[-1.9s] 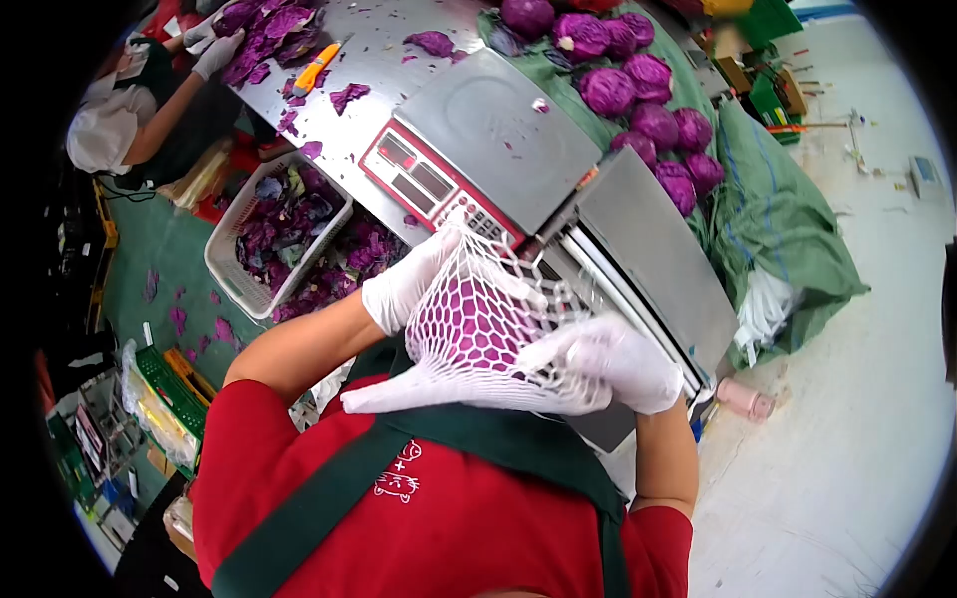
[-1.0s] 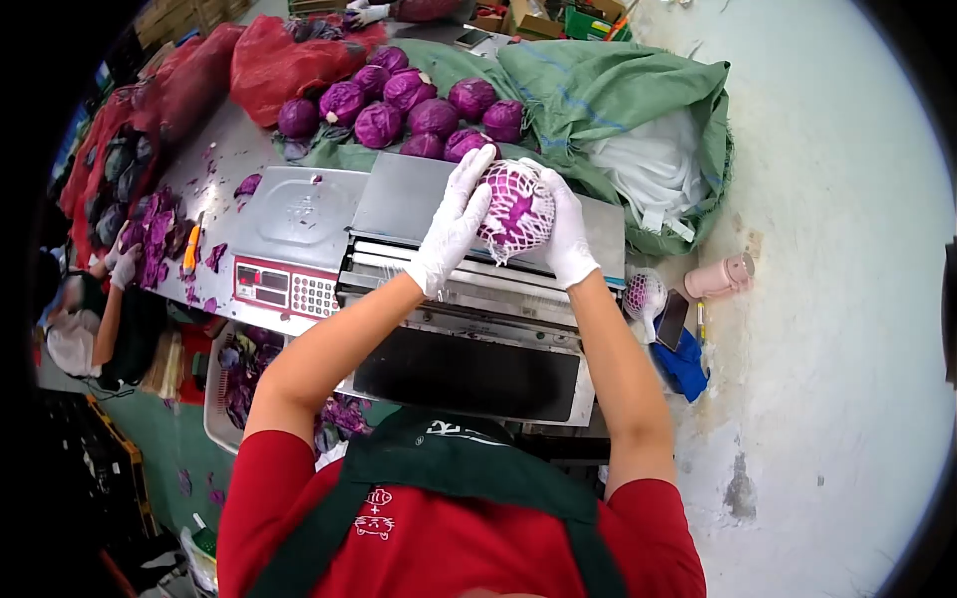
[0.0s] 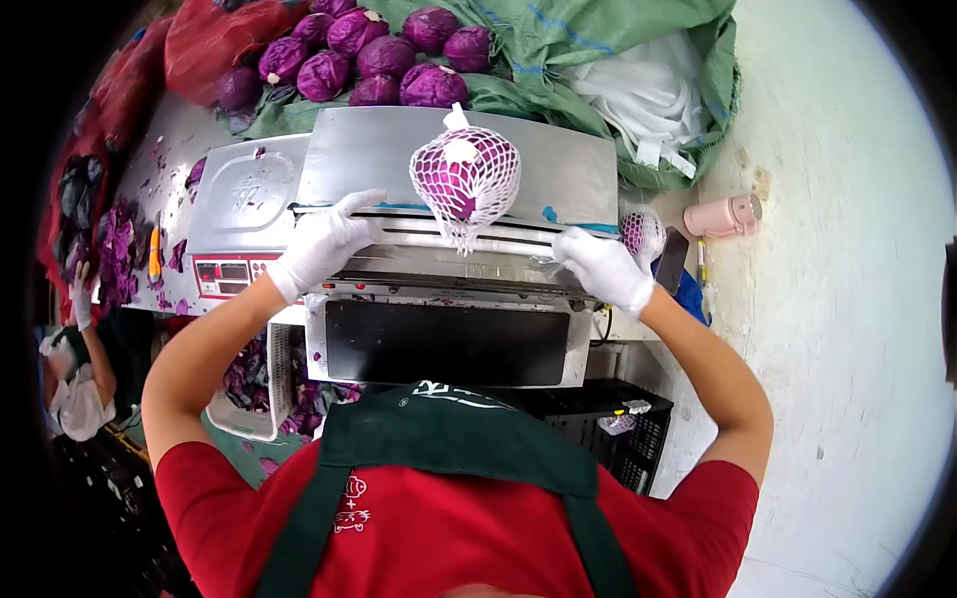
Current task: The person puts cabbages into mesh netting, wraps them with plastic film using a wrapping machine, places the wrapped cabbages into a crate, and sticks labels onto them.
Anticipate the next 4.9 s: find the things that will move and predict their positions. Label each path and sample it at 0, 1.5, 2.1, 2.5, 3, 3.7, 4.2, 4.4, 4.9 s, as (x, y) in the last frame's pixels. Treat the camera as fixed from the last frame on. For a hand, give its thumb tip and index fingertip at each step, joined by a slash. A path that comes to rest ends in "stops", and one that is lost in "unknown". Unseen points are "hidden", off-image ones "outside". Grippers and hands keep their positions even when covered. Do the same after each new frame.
purple cabbage: (465, 175) (468, 351) (460, 398) (460, 423) (541, 482) hidden hidden hidden hidden
purple cabbage: (325, 75) (325, 75) (325, 75) (325, 75) (325, 75) (325, 75) (325, 75) (326, 74) (233, 148)
white foam mesh sleeve: (465, 175) (468, 351) (460, 398) (460, 423) (541, 482) hidden hidden hidden hidden
clear plastic film sheet: (461, 257) (463, 346) (456, 403) (462, 424) (552, 487) hidden hidden hidden hidden
left hand: (367, 238)/(377, 230) (364, 355)/(376, 359) (357, 381)/(370, 384) (445, 405)/(445, 394) (583, 438)/(581, 431) (559, 410)/(562, 389) (307, 75)/(271, 67) (328, 62)/(310, 62) (240, 151)/(210, 138)
right hand: (568, 259)/(566, 255) (537, 382)/(530, 375) (544, 388)/(534, 403) (475, 404)/(462, 392) (584, 494)/(596, 456) (643, 439)/(651, 440) (598, 352)/(582, 345) stops

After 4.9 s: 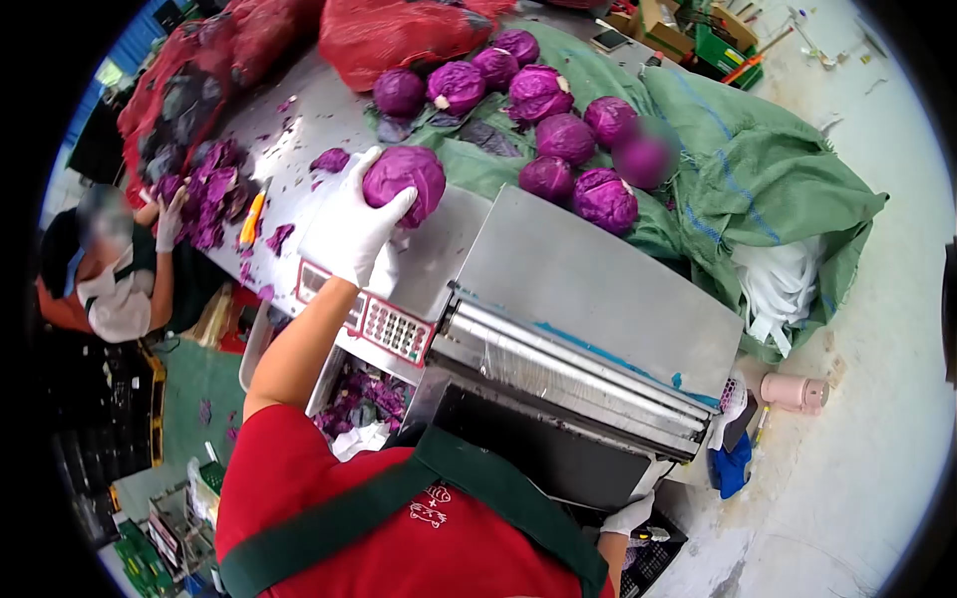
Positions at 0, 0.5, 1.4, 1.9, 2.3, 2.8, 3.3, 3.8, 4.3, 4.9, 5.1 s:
purple cabbage: (404, 185) (390, 236) (386, 234) (386, 234) (386, 234) (386, 234) (381, 253) (383, 452) (593, 464) (652, 343) (652, 342)
white foam mesh sleeve: hidden hidden (761, 329) (573, 463) (554, 514) (425, 357) (380, 236) (398, 459) (592, 466) (650, 344) (649, 342)
left hand: (410, 192)/(376, 155) (392, 260)/(359, 206) (363, 275)/(329, 250) (569, 449)/(569, 422) (500, 452)/(492, 438) (367, 342)/(380, 336) (344, 242)/(345, 229) (346, 360)/(394, 376) (455, 468)/(450, 388) (649, 282)/(650, 270) (650, 294)/(652, 294)
right hand: (652, 488)/(644, 474) (718, 473)/(719, 463) (784, 350)/(785, 348) (596, 481)/(590, 484) (507, 458)/(493, 413) (429, 285)/(429, 292) (407, 197)/(401, 200) (417, 506)/(425, 493) (660, 456)/(618, 429) (706, 334)/(698, 316) (696, 322)/(674, 301)

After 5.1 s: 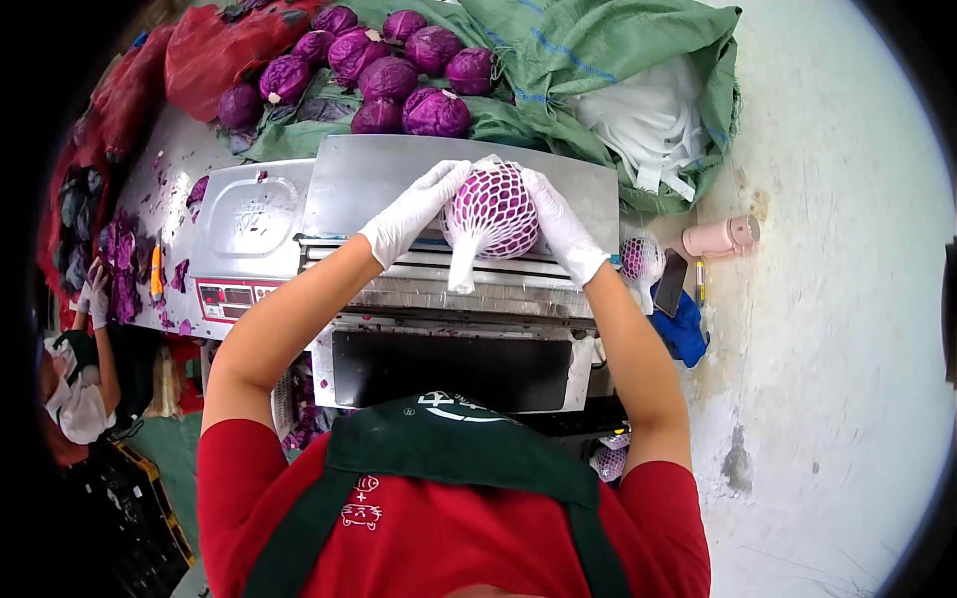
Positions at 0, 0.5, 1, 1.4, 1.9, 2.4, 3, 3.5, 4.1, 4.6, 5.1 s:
purple cabbage: (490, 211) (491, 209) (491, 209) (498, 203) (482, 379) (493, 406) (486, 439) (521, 510) (610, 494) (615, 520) hidden
white foam mesh sleeve: (489, 212) (488, 209) (488, 209) (498, 203) (482, 379) (493, 406) (486, 439) (520, 509) (610, 494) (615, 520) hidden
clear plastic film sheet: hidden hidden (502, 274) (498, 208) (478, 374) (490, 410) (487, 441) (522, 511) (611, 495) (615, 520) hidden
left hand: (463, 164)/(478, 168) (352, 285)/(390, 263) (334, 264)/(326, 219) (477, 199)/(476, 160) (449, 344)/(469, 360) (367, 384)/(380, 400) (457, 422)/(455, 406) (525, 430)/(528, 436) (566, 464)/(561, 462) (483, 406)/(492, 388) (284, 80)/(259, 59)
right hand: (527, 173)/(510, 168) (594, 297)/(572, 287) (673, 203)/(665, 200) (519, 236)/(519, 168) (520, 403)/(492, 372) (587, 393)/(572, 410) (498, 429)/(481, 419) (550, 523)/(581, 462) (623, 497)/(614, 496) (611, 417)/(613, 401) (603, 379)/(588, 371)

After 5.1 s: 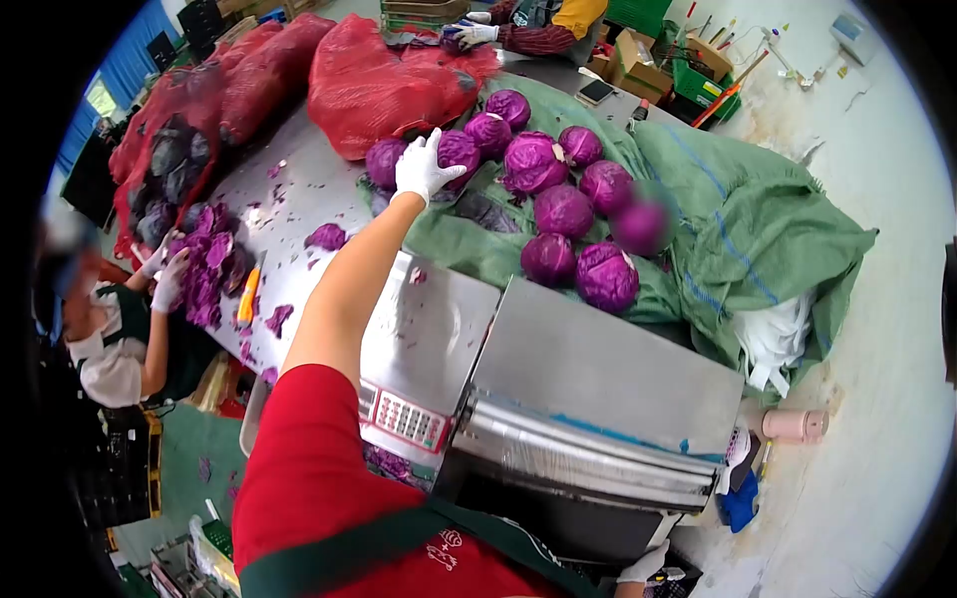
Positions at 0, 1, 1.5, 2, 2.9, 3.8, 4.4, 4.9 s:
purple cabbage: (453, 155) (407, 232) (385, 311) (387, 314) (399, 327) (399, 327) (399, 327) (375, 436)
white foam mesh sleeve: hidden hidden hidden hidden (669, 535) (612, 521) (402, 275) (385, 420)
left hand: (461, 169)/(436, 128) (379, 196)/(401, 219) (358, 281)/(353, 263) (353, 292)/(378, 299) (646, 586)/(646, 536) (529, 534)/(528, 523) (321, 292)/(320, 296) (317, 388)/(346, 376)
right hand: (668, 538)/(656, 527) (665, 538)/(654, 529) (682, 527)/(680, 517) (742, 323)/(746, 310) (674, 517)/(668, 512) (583, 490)/(563, 492) (445, 250)/(463, 260) (409, 381)/(402, 376)

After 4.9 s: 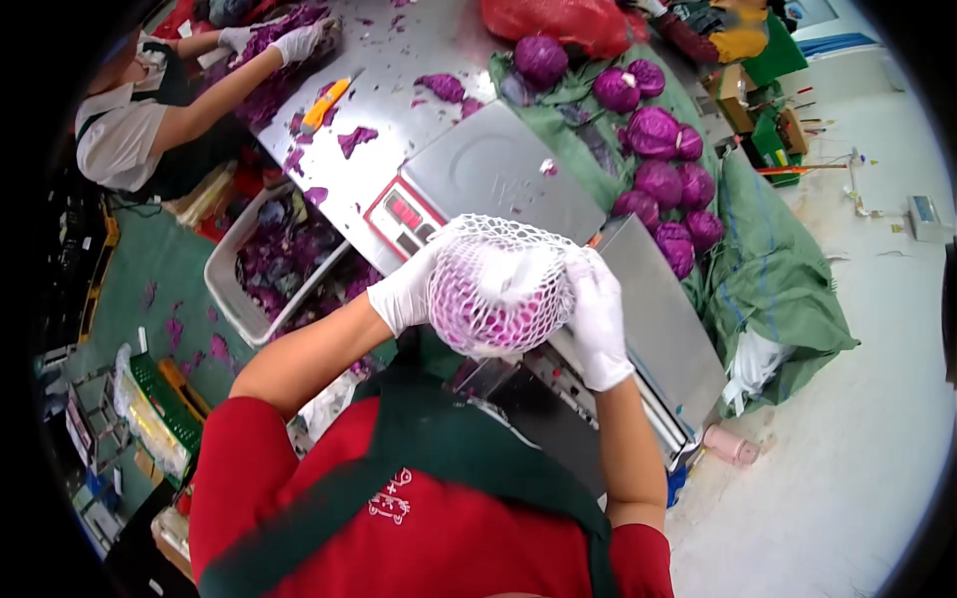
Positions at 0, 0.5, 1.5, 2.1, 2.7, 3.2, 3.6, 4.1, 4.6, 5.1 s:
purple cabbage: (496, 296) (509, 433) (688, 373) (690, 378) (690, 378) (694, 405) (612, 474) (617, 483) (544, 480) (554, 562)
white foam mesh sleeve: (499, 284) (511, 424) (677, 372) (683, 374) (683, 374) (692, 403) (608, 472) (613, 479) (542, 478) (551, 560)
clear plastic film sheet: hidden hidden hidden hidden (762, 475) (741, 443) (654, 492) (639, 504) (562, 497) (585, 580)
left hand: (478, 223)/(515, 225) (516, 378)/(557, 395) (705, 361)/(708, 327) (590, 346)/(625, 355) (731, 394)/(733, 368) (704, 393)/(690, 369) (621, 447)/(611, 457) (587, 456)/(576, 466) (530, 498)/(544, 485) (614, 542)/(609, 539)
right hand: (573, 257)/(555, 249) (593, 386)/(568, 377) (724, 365)/(719, 348) (679, 451)/(682, 435) (771, 451)/(774, 447) (691, 448)/(694, 397) (641, 490)/(600, 462) (612, 509)/(601, 507) (531, 466)/(524, 461) (532, 484)/(530, 466)

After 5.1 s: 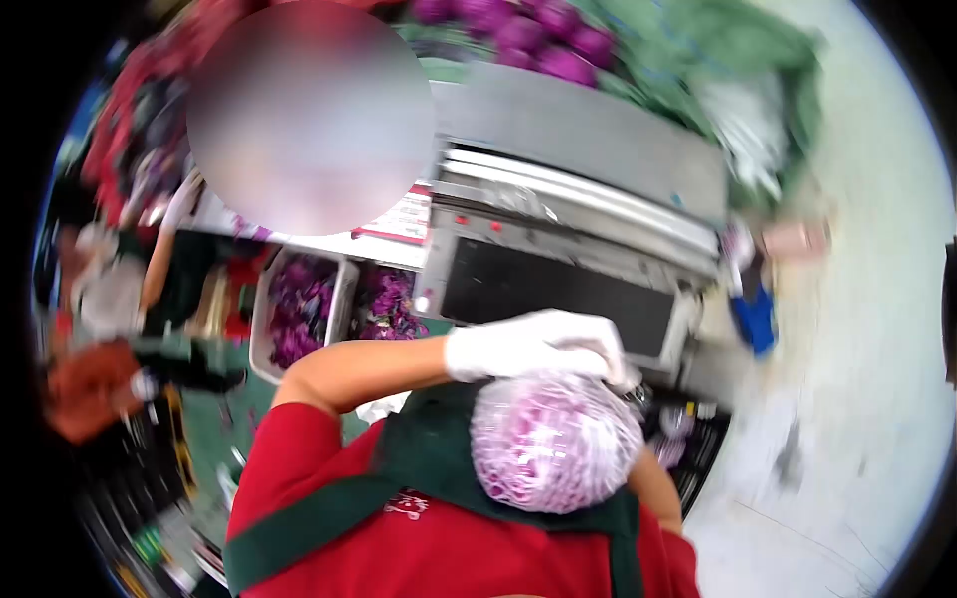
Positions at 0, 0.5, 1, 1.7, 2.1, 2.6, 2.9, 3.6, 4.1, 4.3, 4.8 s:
purple cabbage: (553, 440) (656, 476) (645, 514) hidden hidden hidden hidden (685, 477) hidden hidden hidden
dark purple cabbage: (363, 35) (363, 35) (363, 35) (363, 35) (363, 35) (365, 34) (344, 18) (380, 106) stops
white foam mesh sleeve: (553, 440) (654, 474) (644, 514) hidden hidden hidden hidden (685, 477) hidden hidden hidden
white foam mesh sleeve: hidden hidden hidden hidden hidden hidden hidden hidden hidden (755, 123) (661, 225)
clear plastic film sheet: (553, 440) (672, 489) (652, 518) hidden hidden hidden hidden (685, 477) hidden hidden hidden
left hand: (610, 370)/(609, 372) (660, 409)/(661, 397) (656, 436)/(649, 429) (431, 161)/(421, 132) (370, 40)/(326, 20) (372, 25)/(348, 17) (337, 3)/(330, 5) (383, 108)/(377, 68) (385, 101)/(370, 63) (393, 82)/(379, 45) (645, 166)/(637, 164)
right hand: (535, 362)/(529, 345) (674, 463)/(661, 438) (644, 528)/(632, 515) (688, 342)/(683, 332) (693, 343)/(680, 334) (693, 344)/(678, 339) (691, 350)/(678, 343) (754, 282)/(750, 276) (717, 113)/(719, 110) (749, 119)/(753, 118) (674, 241)/(661, 216)

